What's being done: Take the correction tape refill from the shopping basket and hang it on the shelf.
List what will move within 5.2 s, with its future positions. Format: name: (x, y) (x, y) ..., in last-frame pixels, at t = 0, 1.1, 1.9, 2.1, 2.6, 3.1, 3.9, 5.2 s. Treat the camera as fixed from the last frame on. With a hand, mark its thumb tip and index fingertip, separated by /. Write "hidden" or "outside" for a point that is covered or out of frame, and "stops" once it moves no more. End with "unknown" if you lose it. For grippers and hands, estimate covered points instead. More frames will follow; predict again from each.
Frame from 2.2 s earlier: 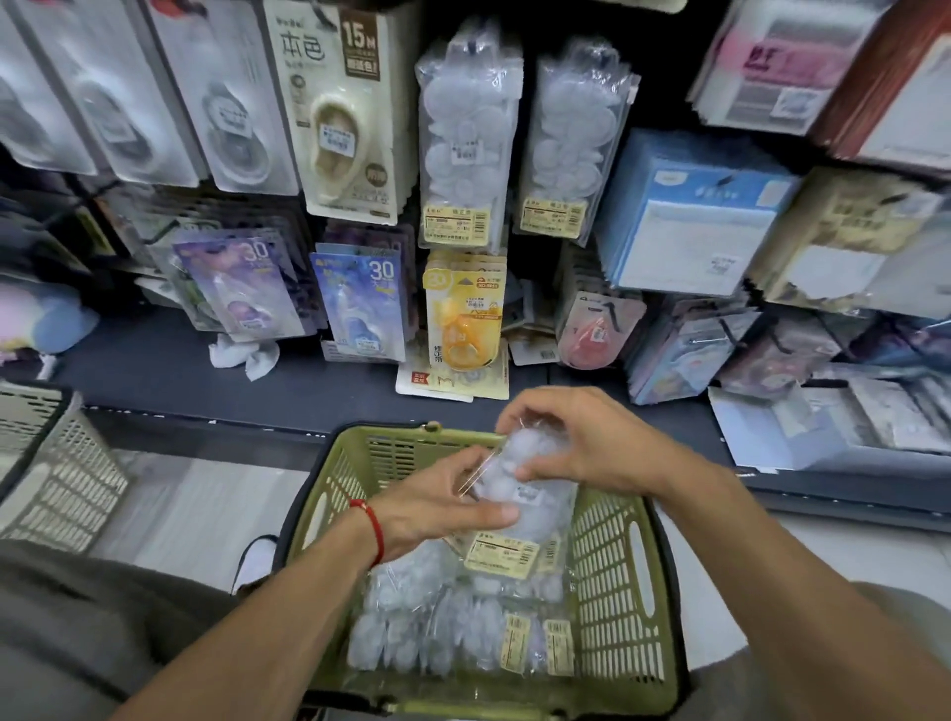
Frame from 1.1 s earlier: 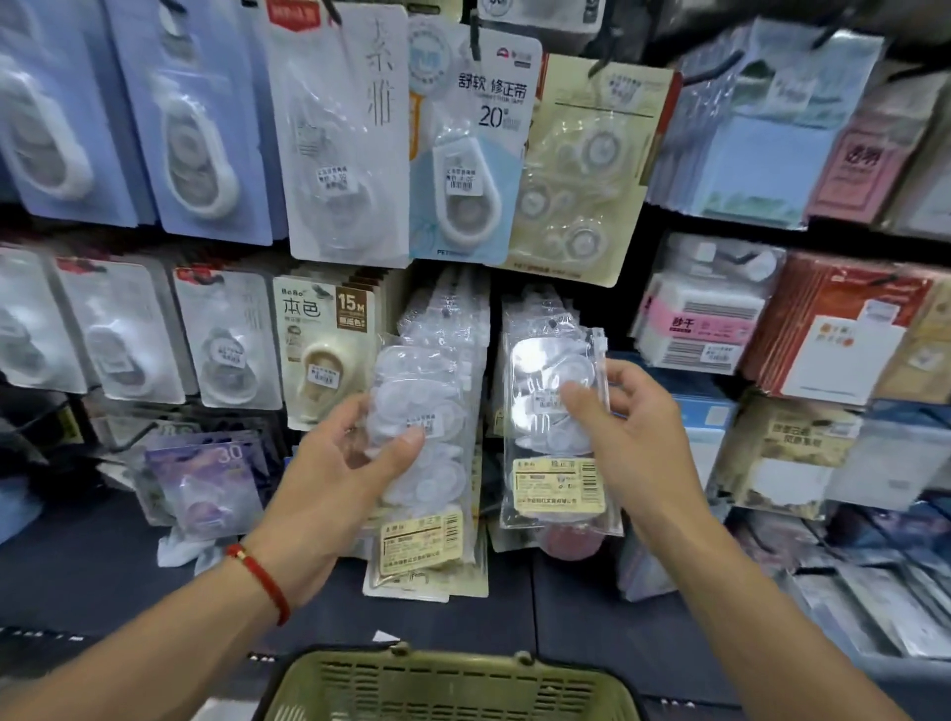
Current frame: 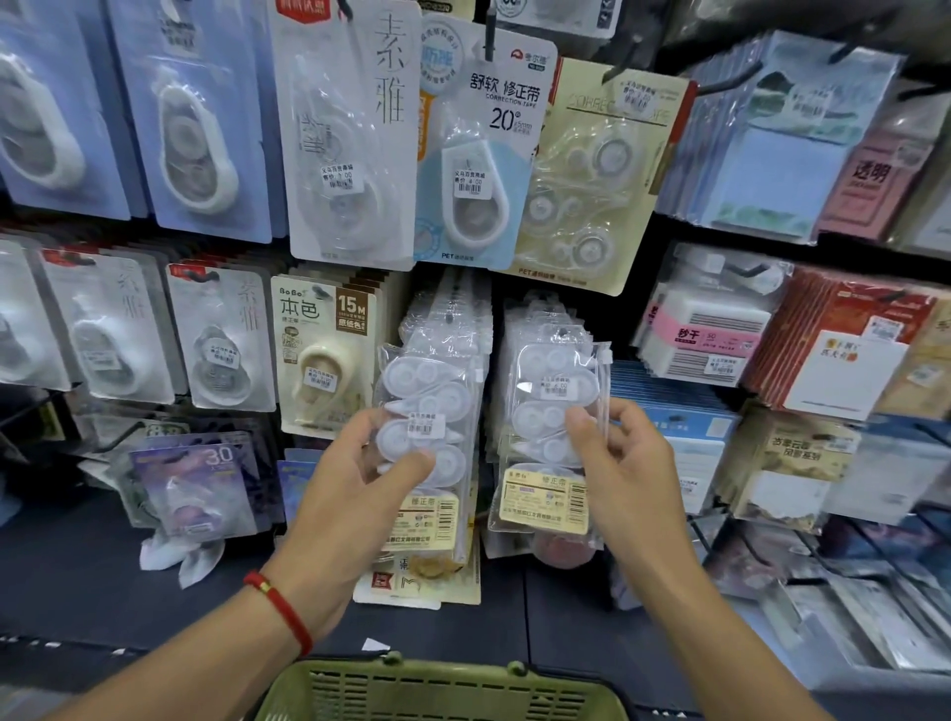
clear correction tape refill pack with yellow label: (423, 450) (540, 443) (536, 386) (535, 345) (523, 357) stops
clear correction tape refill pack with yellow label: hidden hidden hidden hidden hidden hidden outside (596, 563)
left hand: (429, 452)/(432, 418) (504, 492)/(500, 409) (427, 492)/(457, 413) (417, 491)/(452, 400) (388, 626)/(420, 581) outside outside (460, 536)/(461, 487)
right hand: (573, 404)/(568, 412) (572, 425)/(567, 429) (518, 459)/(505, 394) (519, 430)/(512, 359) (499, 551)/(489, 564) outside outside/(399, 703) (626, 511)/(627, 488)

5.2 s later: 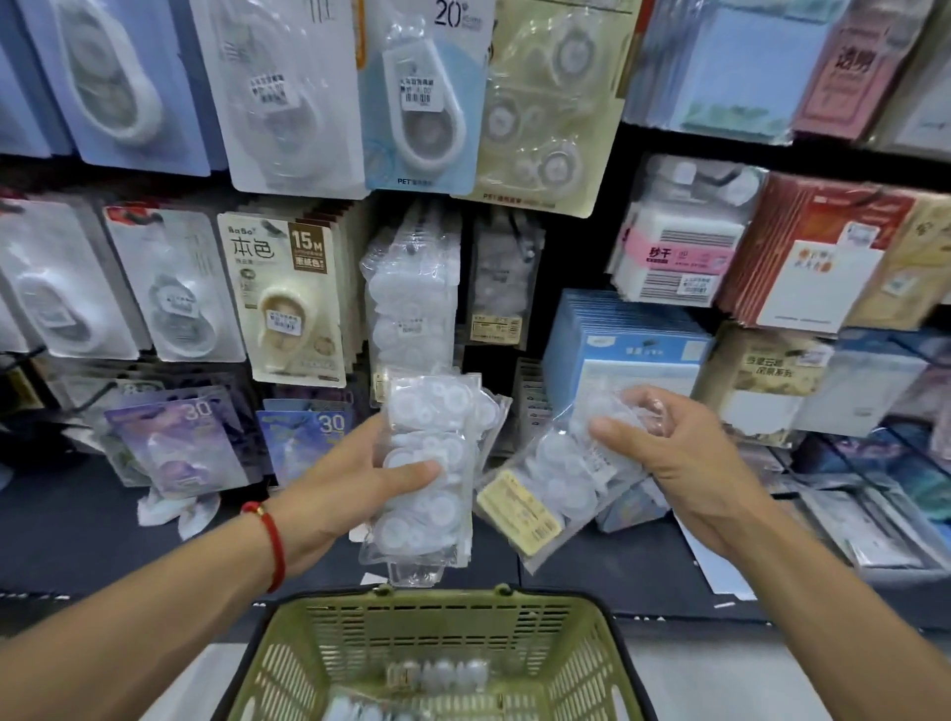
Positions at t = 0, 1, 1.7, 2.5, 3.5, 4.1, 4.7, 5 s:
clear correction tape refill pack with yellow label: (565, 479) (521, 356) (522, 356) (498, 261) hidden hidden hidden hidden
clear correction tape refill pack with yellow label: hidden hidden hidden (477, 397) (514, 374) (523, 357) (501, 300) (503, 267)
clear correction tape refill pack with yellow label: (428, 468) (371, 418) (369, 418) hidden (385, 406) (380, 405) (367, 400) (353, 396)
left hand: (437, 467)/(438, 422) (374, 398)/(367, 355) (375, 400)/(371, 350) (364, 393)/(391, 455) (375, 405)/(359, 374) (369, 402)/(353, 371) (366, 397)/(345, 370) (352, 389)/(332, 362)
right hand: (596, 430)/(599, 410) (540, 298)/(549, 283) (541, 295)/(547, 288) (485, 415)/(473, 407) (534, 318)/(535, 307) (544, 305)/(541, 296) (507, 371)/(497, 307) (501, 358)/(496, 287)

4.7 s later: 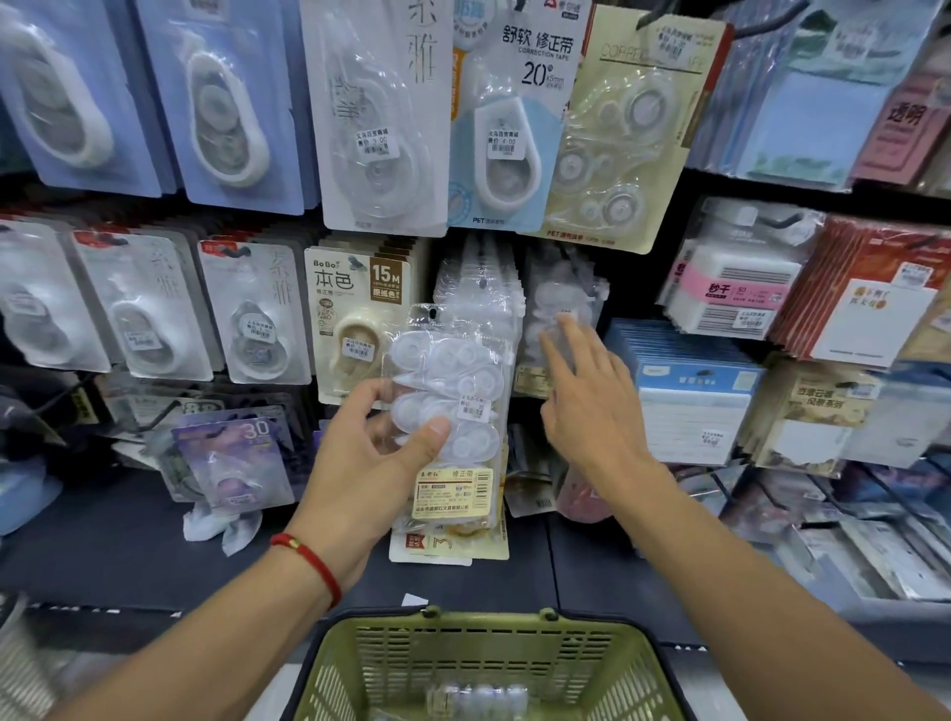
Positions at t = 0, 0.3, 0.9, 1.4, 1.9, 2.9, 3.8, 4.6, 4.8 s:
clear correction tape refill pack with yellow label: (557, 330) (553, 297) (557, 294) hidden hidden hidden hidden hidden hidden
clear correction tape refill pack with yellow label: (453, 428) (444, 424) (505, 435) (595, 389) (567, 307) hidden hidden hidden hidden
clear correction tape refill pack with yellow label: hidden hidden (445, 415) (445, 422) (503, 432) (567, 357) stops
left hand: (444, 424)/(423, 397) (437, 416)/(413, 390) (483, 437)/(449, 404) (451, 430)/(433, 401) (495, 455)/(488, 406) (470, 468)/(501, 409) (429, 597)/(465, 573) outside outside
right hand: (559, 397)/(549, 336) (548, 383)/(543, 315) (536, 432)/(524, 448) (620, 369)/(610, 407) (522, 434)/(515, 438) (591, 410)/(613, 364) (537, 534)/(534, 528) outside outside

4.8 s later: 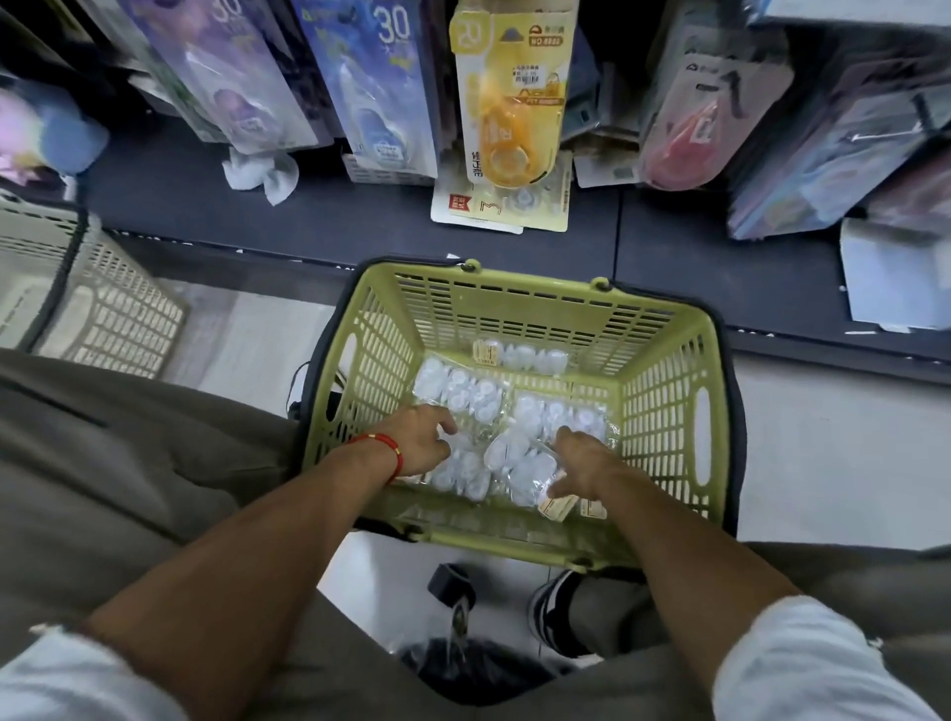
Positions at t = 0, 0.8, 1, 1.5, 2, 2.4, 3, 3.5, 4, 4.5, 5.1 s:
clear correction tape refill pack with yellow label: hidden hidden hidden (558, 464) (558, 464) (543, 452) (515, 312) outside outside outside hidden
clear correction tape refill pack with yellow label: hidden hidden (532, 412) (515, 394) (461, 429) (434, 416) (460, 328) outside outside outside outside
clear correction tape refill pack with yellow label: hidden (438, 398) (425, 421) (426, 411) hidden hidden hidden hidden hidden hidden outside
left hand: (441, 444)/(452, 429) (449, 411)/(436, 398) (432, 433)/(416, 407) (426, 416)/(420, 399) (467, 428)/(443, 409) (435, 419)/(422, 412) (474, 327)/(507, 322) outside outside outside outside
right hand: (552, 493)/(560, 449) (533, 398)/(538, 383) (521, 442)/(534, 380) (549, 416)/(543, 382) (514, 367)/(527, 358) (553, 469)/(561, 439) (578, 293)/(531, 262) outside outside outside outside

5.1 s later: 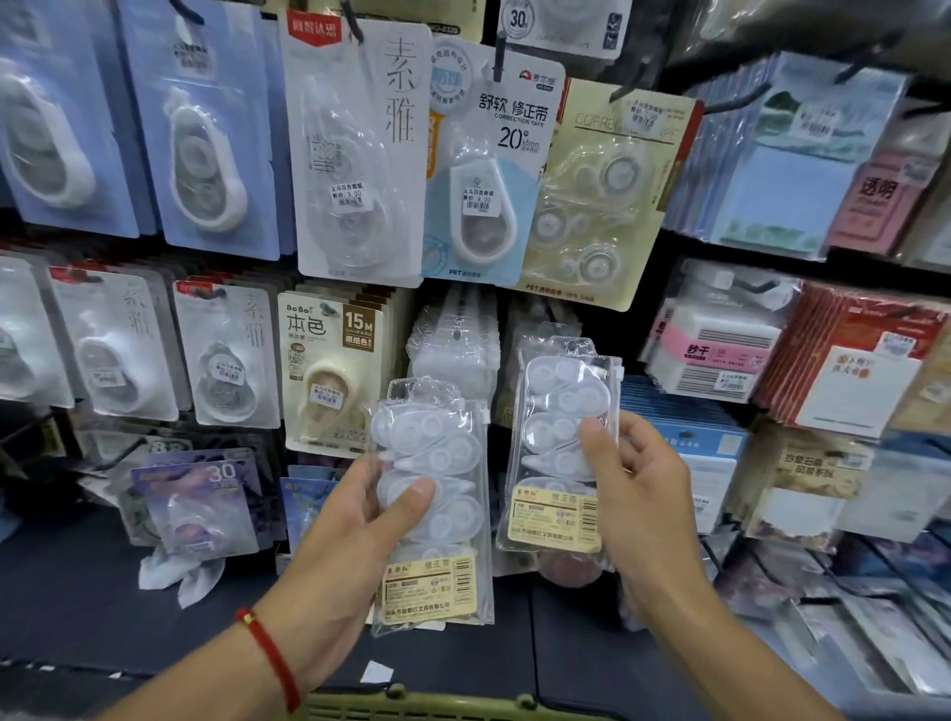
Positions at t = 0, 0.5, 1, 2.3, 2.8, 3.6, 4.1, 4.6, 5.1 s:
clear correction tape refill pack with yellow label: (562, 450) (548, 389) hidden hidden hidden hidden hidden hidden hidden
clear correction tape refill pack with yellow label: (431, 508) (440, 518) (557, 465) hidden hidden hidden hidden hidden hidden
clear correction tape refill pack with yellow label: hidden hidden (417, 497) (552, 450) (558, 450) (536, 388) stops
left hand: (431, 491)/(432, 462) (442, 498)/(433, 455) (440, 499)/(427, 451) (490, 567)/(490, 467) (498, 573)/(504, 467) (345, 667)/(382, 630) outside outside outside
right hand: (593, 411)/(577, 411) (534, 456)/(534, 447) (596, 426)/(571, 464) (586, 428)/(570, 436) (589, 429)/(589, 420) (464, 618)/(454, 615) outside outside outside

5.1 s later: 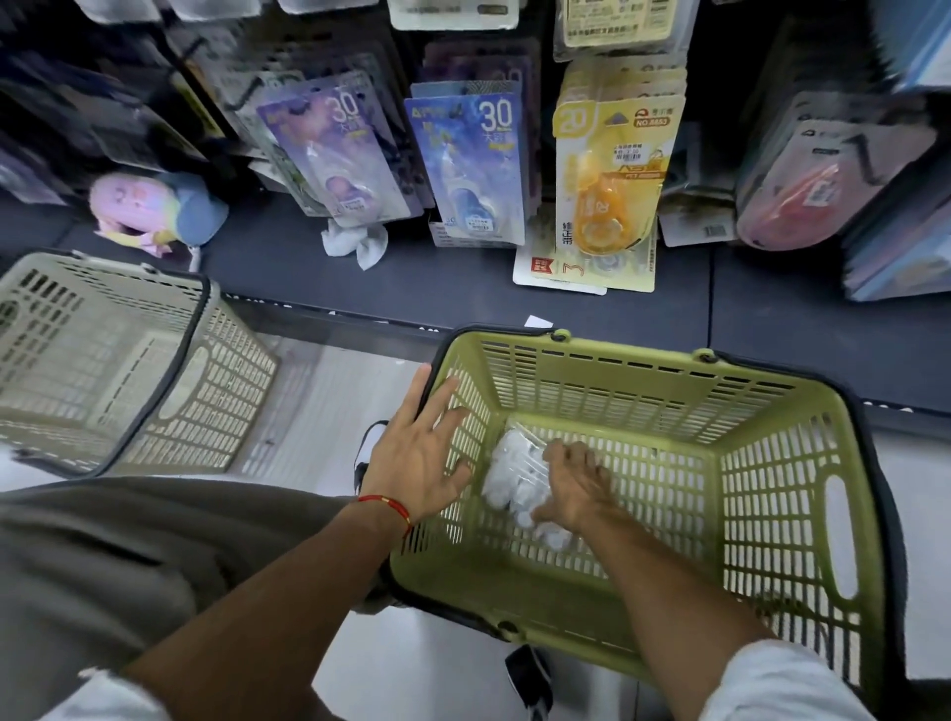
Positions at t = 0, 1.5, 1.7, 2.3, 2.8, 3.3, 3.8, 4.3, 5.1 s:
clear correction tape refill pack with yellow label: (528, 483) (714, 144) (755, 142) (927, 78) (815, 108) (771, 99) outside outside hidden
clear correction tape refill pack with yellow label: hidden hidden hidden (777, 138) (739, 100) (693, 53) outside outside outside
clear correction tape refill pack with yellow label: hidden hidden hidden (615, 13) hidden hidden hidden hidden outside
left hand: (469, 459)/(461, 405) (713, 138)/(707, 77) (703, 66)/(698, 60) outside (594, 151)/(778, 33) outside/(792, 21) outside outside outside
right hand: (536, 515)/(549, 449) (869, 28)/(879, 18) (797, 131)/(807, 85) outside outside (821, 18)/outside outside outside outside

